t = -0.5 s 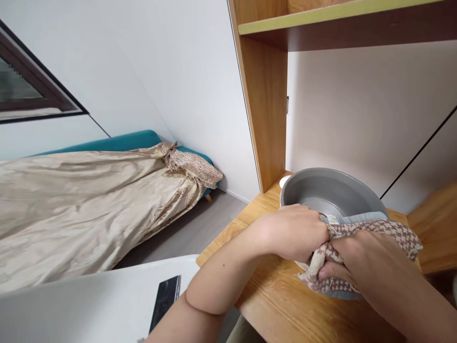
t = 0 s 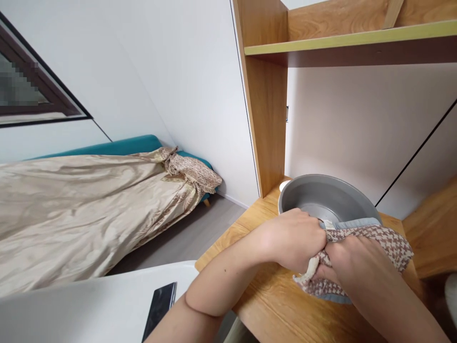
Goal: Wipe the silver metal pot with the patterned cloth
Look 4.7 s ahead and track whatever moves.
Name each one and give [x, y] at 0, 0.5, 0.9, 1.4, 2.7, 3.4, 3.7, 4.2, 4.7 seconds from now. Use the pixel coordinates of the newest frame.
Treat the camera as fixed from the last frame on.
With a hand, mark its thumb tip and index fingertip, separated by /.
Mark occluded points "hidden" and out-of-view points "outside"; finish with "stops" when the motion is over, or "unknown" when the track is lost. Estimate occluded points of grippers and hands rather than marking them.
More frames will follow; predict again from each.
brown and white patterned cloth with blue trim: [346, 248] [342, 248] [332, 263] stops
left hand: [322, 271]/[301, 256] [310, 267]/[297, 257] [307, 262]/[299, 256] [311, 268]/[297, 256] [309, 267]/[296, 255] [300, 260]/[293, 254] [312, 267]/[295, 252] stops
right hand: [317, 259]/[332, 267] [317, 265]/[328, 268] [331, 275]/[334, 250] [319, 258]/[331, 264] [318, 258]/[326, 269] [319, 258]/[324, 268] [319, 254]/[324, 266] stops

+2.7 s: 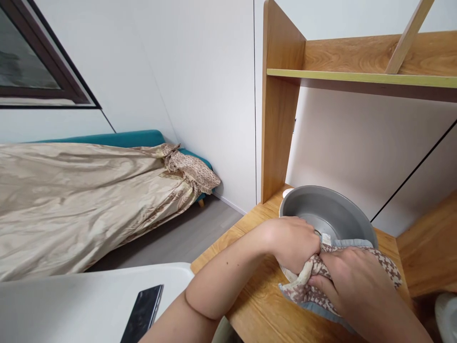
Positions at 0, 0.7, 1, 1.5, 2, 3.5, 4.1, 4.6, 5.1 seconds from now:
left hand: [308, 276]/[296, 263] [300, 269]/[295, 262] [312, 277]/[296, 260] [311, 274]/[295, 261] [310, 276]/[295, 265] [311, 276]/[295, 262] [304, 271]/[296, 261] [306, 272]/[295, 262] [309, 276]/[295, 262]

